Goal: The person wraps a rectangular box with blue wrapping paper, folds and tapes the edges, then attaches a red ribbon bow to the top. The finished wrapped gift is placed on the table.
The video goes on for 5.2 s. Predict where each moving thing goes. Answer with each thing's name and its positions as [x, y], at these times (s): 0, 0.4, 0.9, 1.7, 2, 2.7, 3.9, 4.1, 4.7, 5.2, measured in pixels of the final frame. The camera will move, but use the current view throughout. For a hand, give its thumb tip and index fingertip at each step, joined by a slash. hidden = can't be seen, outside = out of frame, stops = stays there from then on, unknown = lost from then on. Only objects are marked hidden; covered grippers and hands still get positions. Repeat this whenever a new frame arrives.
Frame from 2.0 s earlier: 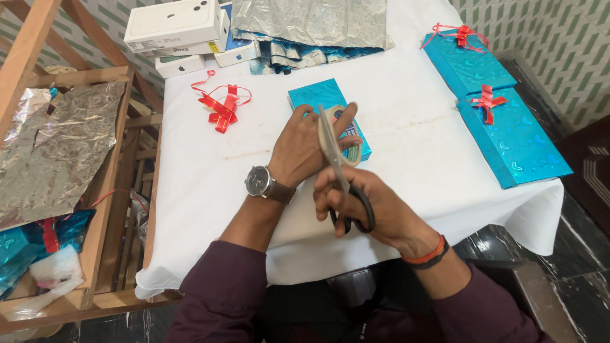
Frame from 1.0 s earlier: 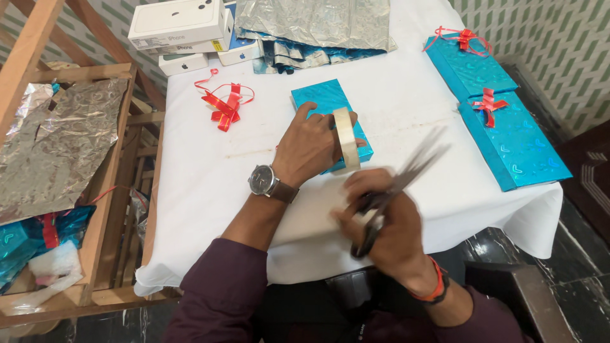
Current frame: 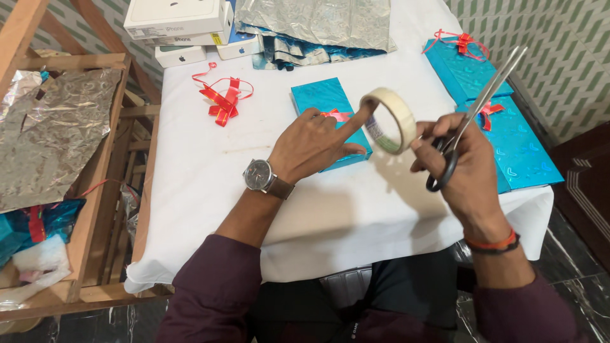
black-handled scissors: [467, 124] [436, 85] [423, 97] [435, 102] stops
roll of tape: [388, 121] [420, 85] [414, 90] [425, 92] stops
left hand: [360, 155]/[364, 106] [360, 139]/[342, 104] [333, 101]/[330, 93] [328, 101]/[323, 99] [326, 98]/[320, 100] [325, 96]/[319, 99] [332, 94]/[322, 98] stops
right hand: [417, 145]/[435, 132] [419, 111]/[429, 94] [431, 127]/[430, 89] [337, 94]/[334, 94] [340, 87]/[339, 80] [339, 86]/[334, 84] [340, 86]/[334, 95] [340, 86]/[334, 96] [341, 86]/[335, 92] [342, 86]/[329, 96]

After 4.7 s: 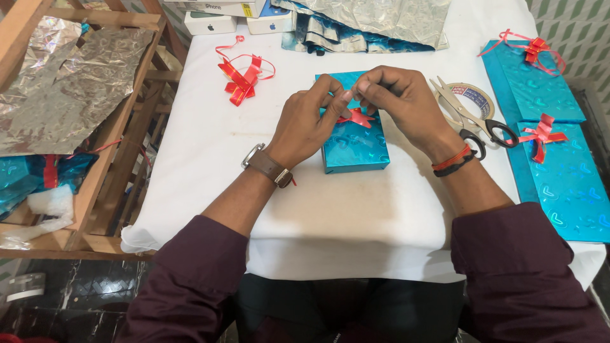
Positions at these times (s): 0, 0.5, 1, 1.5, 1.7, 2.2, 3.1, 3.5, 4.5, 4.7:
red ribbon bow: [356, 117] [357, 117] [356, 119] [355, 118] [357, 118] [347, 104] [341, 105] [341, 106] [375, 61] [385, 72]
left hand: [349, 95]/[339, 98] [350, 96]/[340, 100] [349, 95]/[341, 101] [347, 94]/[341, 106] [350, 101]/[340, 106] [342, 105]/[339, 91] [338, 109]/[337, 90] [338, 108]/[340, 104] [360, 119]/[367, 63] [365, 130]/[375, 74]
right hand: [365, 87]/[358, 92] [366, 86]/[351, 96] [360, 94]/[357, 94] [368, 86]/[363, 90] [374, 76]/[367, 78] [358, 101]/[354, 95] [359, 112]/[350, 101] [365, 116]/[347, 103] [391, 66]/[382, 60] [385, 74]/[374, 54]

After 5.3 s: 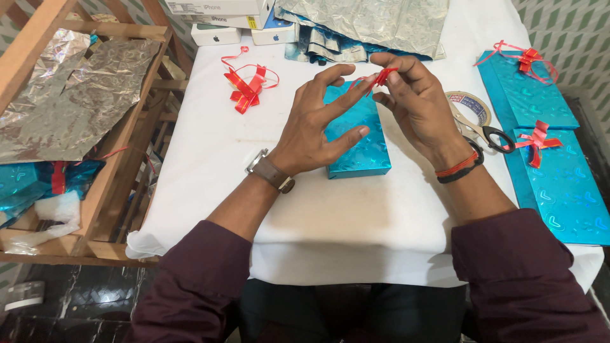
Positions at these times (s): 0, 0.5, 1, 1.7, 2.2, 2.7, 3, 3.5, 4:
box wrapped in blue paper: [357, 129] [357, 129] [357, 129] [344, 86] [357, 85] [379, 88] [379, 92] [356, 98] [353, 90]
red ribbon bow: [384, 76] [381, 79] [378, 83] [392, 63] [390, 58] [387, 61] [390, 65] [364, 58] [361, 49]
left hand: [366, 134]/[371, 82] [364, 133]/[369, 88] [330, 102]/[311, 87] [326, 85]/[294, 32] [346, 95]/[318, 34] [358, 105]/[337, 42] [361, 107]/[342, 45] [333, 81]/[318, 50] [327, 79]/[317, 47]
right hand: [395, 75]/[387, 72] [395, 74]/[392, 71] [393, 75]/[388, 83] [411, 60]/[402, 60] [411, 59]/[404, 60] [406, 62]/[406, 63] [403, 65]/[431, 45] [393, 72]/[384, 70] [387, 75]/[387, 60]

